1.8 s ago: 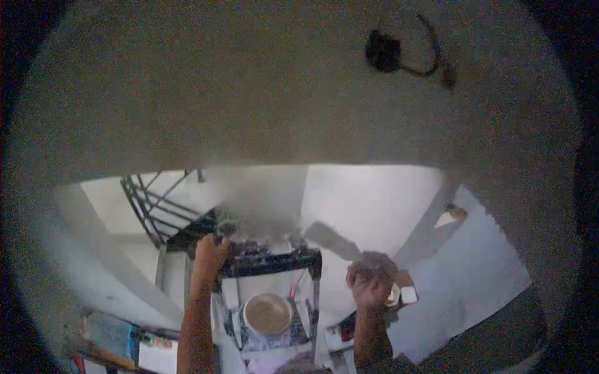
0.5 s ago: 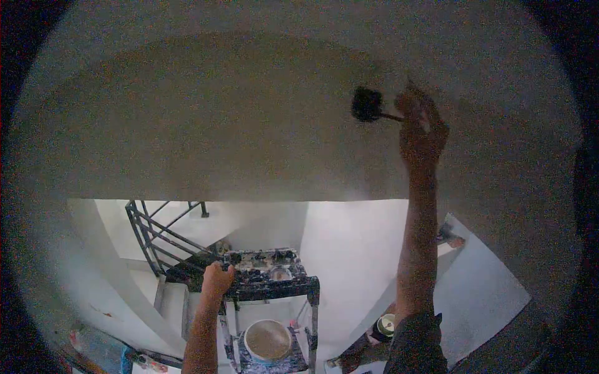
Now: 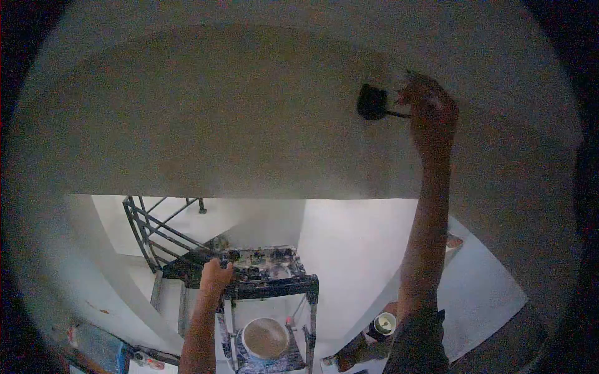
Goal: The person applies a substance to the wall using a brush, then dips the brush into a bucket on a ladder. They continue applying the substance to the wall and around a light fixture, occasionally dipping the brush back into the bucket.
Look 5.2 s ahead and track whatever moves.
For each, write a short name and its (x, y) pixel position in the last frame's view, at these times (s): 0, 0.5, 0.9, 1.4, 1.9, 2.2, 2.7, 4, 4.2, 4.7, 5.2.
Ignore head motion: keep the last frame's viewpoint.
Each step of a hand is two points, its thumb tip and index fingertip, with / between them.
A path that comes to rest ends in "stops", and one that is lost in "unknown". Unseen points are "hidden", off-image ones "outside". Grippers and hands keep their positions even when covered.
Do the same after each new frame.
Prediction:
paint-covered paintbrush: (416, 85) (421, 84) (392, 61) (401, 93) (395, 92) (368, 83) (381, 97) hidden hidden (379, 94) (380, 99)
right hand: (414, 87)/(411, 81) (408, 84)/(411, 71) (392, 57)/(399, 51) (392, 86)/(407, 92) (397, 83)/(394, 84) (371, 75)/(371, 74) (367, 77)/(370, 78) (363, 80)/(378, 68) (340, 98)/(345, 85) (372, 96)/(382, 90) (382, 108)/(380, 91)

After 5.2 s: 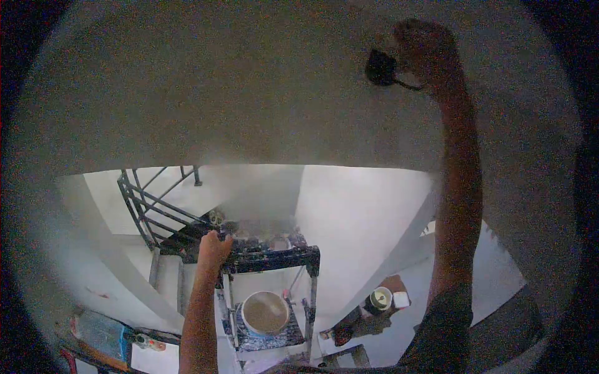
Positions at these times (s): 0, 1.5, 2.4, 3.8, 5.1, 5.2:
paint-covered paintbrush: (401, 39) (414, 51) (439, 98) (376, 117) (390, 101) (381, 121)
right hand: (403, 49)/(400, 30) (422, 32)/(417, 43) (435, 107)/(441, 90) (373, 121)/(373, 112) (381, 97)/(382, 90) (373, 120)/(370, 113)

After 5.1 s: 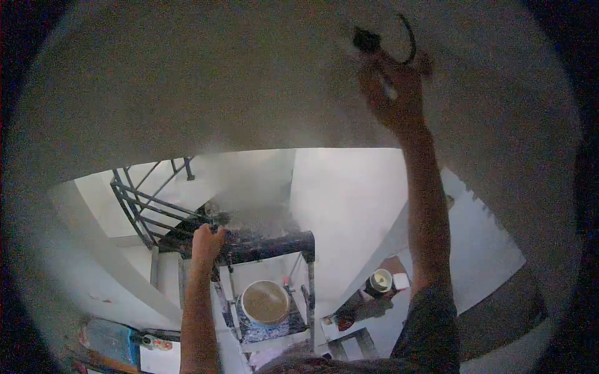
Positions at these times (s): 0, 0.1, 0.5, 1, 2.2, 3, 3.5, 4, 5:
paint-covered paintbrush: (375, 71) (367, 93) (394, 59) (359, 97) (384, 89) (390, 93) (403, 102) (417, 90) (405, 95)
right hand: (365, 68)/(366, 60) (358, 92)/(354, 84) (387, 61)/(384, 48) (351, 101)/(352, 88) (381, 90)/(375, 91) (392, 94)/(389, 90) (404, 102)/(399, 98) (422, 84)/(416, 80) (401, 95)/(404, 95)

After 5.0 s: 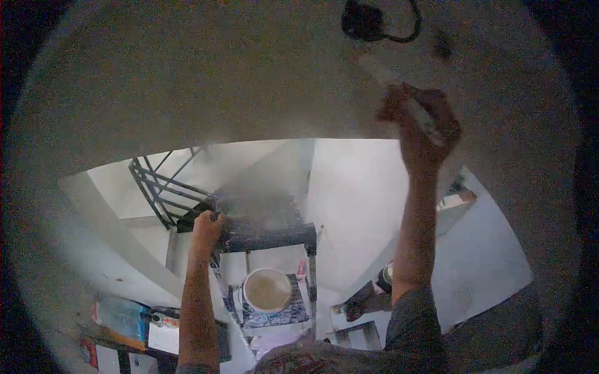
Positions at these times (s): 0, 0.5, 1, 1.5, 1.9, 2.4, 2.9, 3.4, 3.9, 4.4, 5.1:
paint-covered paintbrush: (401, 96) (409, 140) (319, 270) (264, 290) (266, 284) (281, 293) (279, 301) (278, 298) (292, 287) (361, 225) (356, 180)
right hand: (394, 96)/(401, 95) (379, 126)/(391, 132) (329, 270)/(328, 280) (256, 289)/(260, 293) (265, 287)/(270, 286) (292, 289)/(286, 293) (282, 305)/(281, 301) (280, 303)/(280, 299) (314, 286)/(300, 291) (381, 244)/(368, 230) (356, 186)/(353, 165)

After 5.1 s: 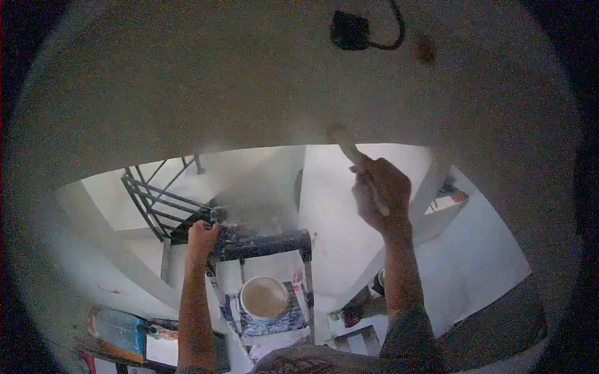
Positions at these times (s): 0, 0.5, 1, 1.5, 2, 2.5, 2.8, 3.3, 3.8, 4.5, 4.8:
paint-covered paintbrush: (358, 163) (370, 151) (378, 142) (352, 140) (369, 93) outside (337, 1) (347, 1) (326, 2) outside outside
right hand: (359, 168)/(354, 149) (365, 157)/(364, 143) (368, 145)/(367, 125) (349, 142)/(348, 131) (369, 109)/(366, 81) (363, 1)/outside (352, 7)/outside (337, 4)/outside (326, 4)/outside outside outside

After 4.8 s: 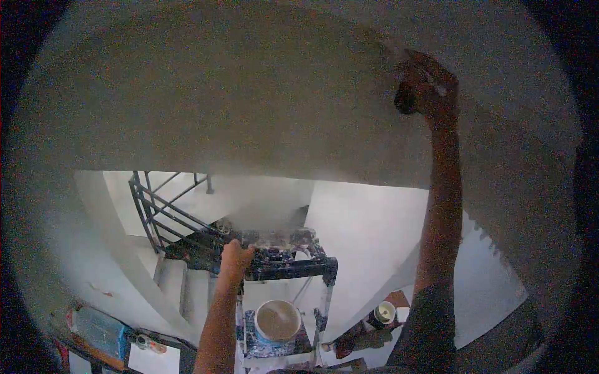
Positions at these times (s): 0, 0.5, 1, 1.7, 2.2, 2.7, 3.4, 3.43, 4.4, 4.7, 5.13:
paint-covered paintbrush: (414, 65) (405, 90) (413, 84) (448, 98) (446, 87) (397, 57) (433, 60) (427, 58) (416, 82) (383, 138) (396, 149)
right hand: (409, 71)/(405, 55) (396, 83)/(398, 90) (412, 84)/(417, 72) (422, 95)/(418, 86) (431, 81)/(429, 79) (393, 56)/(395, 49) (424, 61)/(433, 53) (419, 57)/(429, 52) (408, 84)/(404, 73) (375, 136)/(373, 124) (389, 140)/(387, 152)

